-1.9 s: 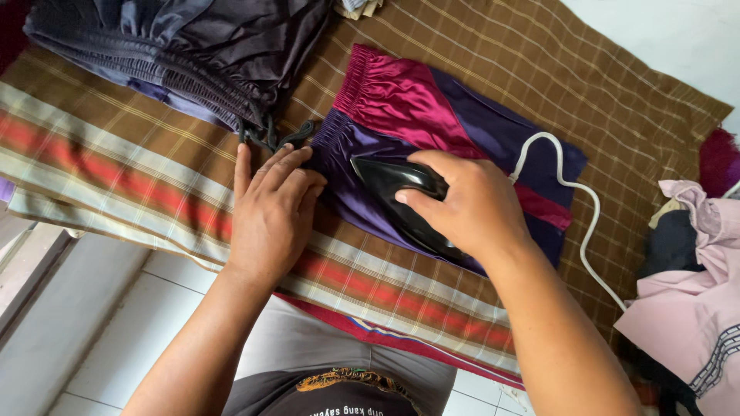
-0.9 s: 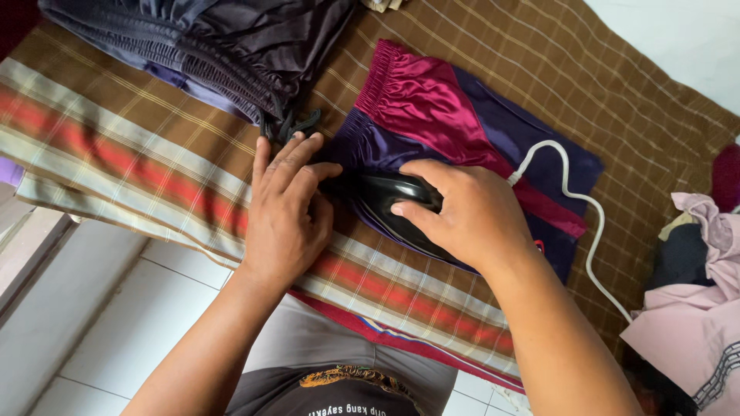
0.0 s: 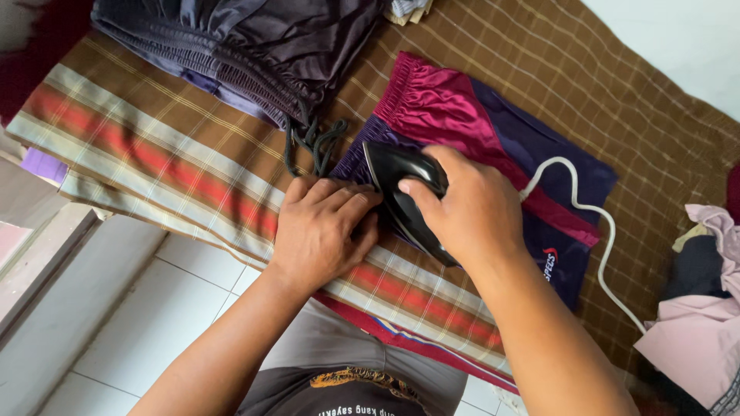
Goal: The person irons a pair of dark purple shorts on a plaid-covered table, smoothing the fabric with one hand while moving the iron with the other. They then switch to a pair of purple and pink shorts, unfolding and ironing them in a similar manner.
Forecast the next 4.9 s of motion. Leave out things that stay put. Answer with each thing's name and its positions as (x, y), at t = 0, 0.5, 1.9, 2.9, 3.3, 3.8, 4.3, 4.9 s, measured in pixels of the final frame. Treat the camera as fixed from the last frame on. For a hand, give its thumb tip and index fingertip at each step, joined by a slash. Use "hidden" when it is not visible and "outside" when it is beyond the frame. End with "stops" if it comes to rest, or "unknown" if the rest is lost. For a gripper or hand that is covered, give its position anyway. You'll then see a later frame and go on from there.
black electric iron with white cord: (412, 199) (399, 186) (586, 272) (601, 239) (564, 196) (563, 168) (563, 156) (521, 140)
left hand: (377, 215)/(376, 204) (370, 206)/(373, 197) (526, 266)/(522, 198) (547, 274)/(539, 198) (540, 275)/(535, 193) (539, 273)/(532, 192) (539, 271)/(532, 186) (529, 250)/(511, 167)
right hand: (408, 185)/(423, 153) (395, 166)/(408, 141) (593, 253)/(618, 251) (606, 210)/(623, 216) (565, 183)/(582, 166) (563, 145)/(582, 139) (564, 133)/(580, 125) (517, 132)/(531, 110)

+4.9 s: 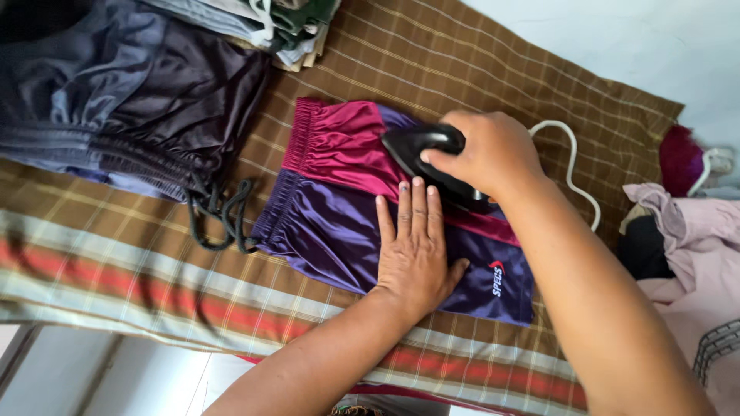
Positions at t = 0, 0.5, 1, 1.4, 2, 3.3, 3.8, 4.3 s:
black electric iron with white cord: (435, 162) (431, 151) (431, 185) (385, 161) (371, 146) (336, 123) (323, 181) (297, 253)
left hand: (467, 268)/(431, 190) (427, 254)/(387, 176) (423, 255)/(374, 175) (422, 254)/(372, 175) (421, 253)/(366, 176) (354, 253)/(298, 182) (220, 233)/(182, 177) (188, 262)/(168, 182)
right hand: (428, 155)/(438, 130) (417, 134)/(438, 127) (426, 182)/(431, 154) (374, 161)/(377, 133) (364, 145)/(373, 120) (305, 95)/(345, 74) (298, 145)/(339, 146) (277, 231)/(308, 214)

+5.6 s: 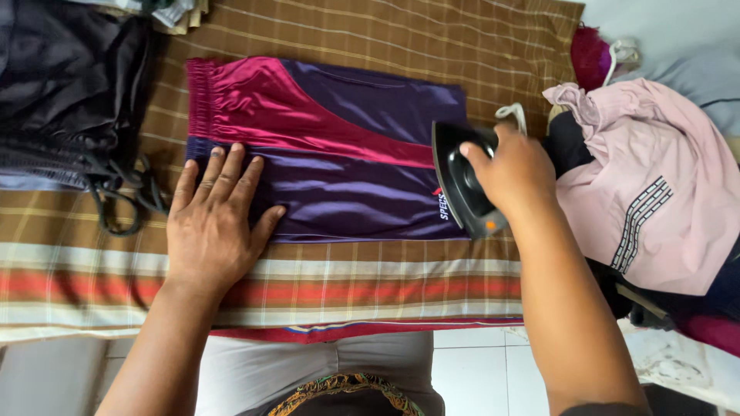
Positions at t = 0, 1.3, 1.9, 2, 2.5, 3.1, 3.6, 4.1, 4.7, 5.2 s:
black electric iron with white cord: (467, 178) (518, 150) (459, 177) (463, 166) (458, 160) (466, 161) (461, 195) (452, 125) (461, 165) (448, 187)
left hand: (285, 209)/(260, 160) (376, 124)/(383, 123) (373, 126)/(380, 126) (373, 126)/(379, 126) (375, 129)/(381, 128) (366, 126)/(370, 125) (350, 109)/(358, 105) (373, 130)/(379, 109) (424, 285)/(412, 212) (377, 270)/(372, 221)
right hand: (467, 150)/(494, 139) (518, 110)/(528, 123) (470, 138)/(493, 129) (471, 122)/(492, 115) (463, 119)/(478, 110) (480, 118)/(491, 113) (468, 165)/(473, 149) (449, 81)/(466, 69) (464, 126)/(474, 112) (435, 190)/(439, 157)

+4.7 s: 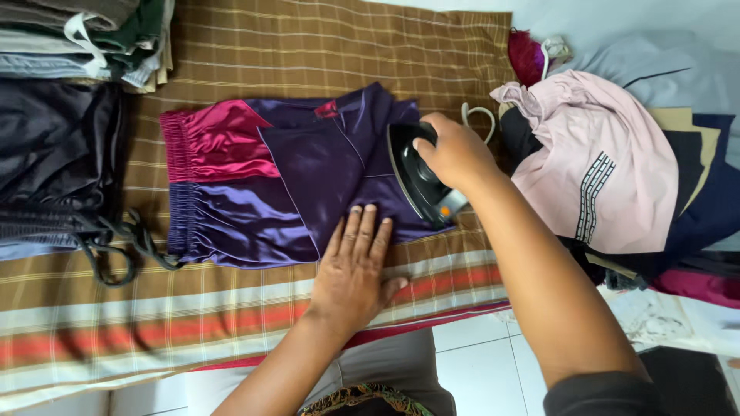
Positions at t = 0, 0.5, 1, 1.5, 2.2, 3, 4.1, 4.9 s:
black electric iron with white cord: (422, 172) (414, 193) (392, 178) (403, 210) (379, 222) (313, 244) (367, 227) (421, 177)
left hand: (408, 287)/(386, 222) (362, 280)/(350, 236) (332, 257)/(337, 253) (330, 265)/(340, 257) (328, 269)/(335, 261) (171, 256)/(164, 246) (318, 260)/(328, 212) (406, 281)/(394, 227)
right hand: (417, 138)/(425, 124) (402, 198)/(402, 168) (380, 185)/(381, 158) (398, 223)/(396, 195) (368, 228)/(368, 198) (297, 256)/(299, 221) (350, 223)/(366, 197) (411, 145)/(430, 145)

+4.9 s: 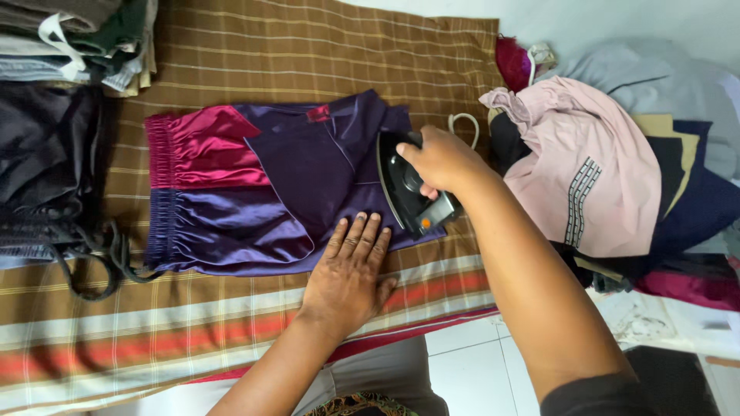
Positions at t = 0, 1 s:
black electric iron with white cord: (412, 181) (404, 147)
right hand: (401, 149)/(421, 149) (398, 100)/(403, 97)

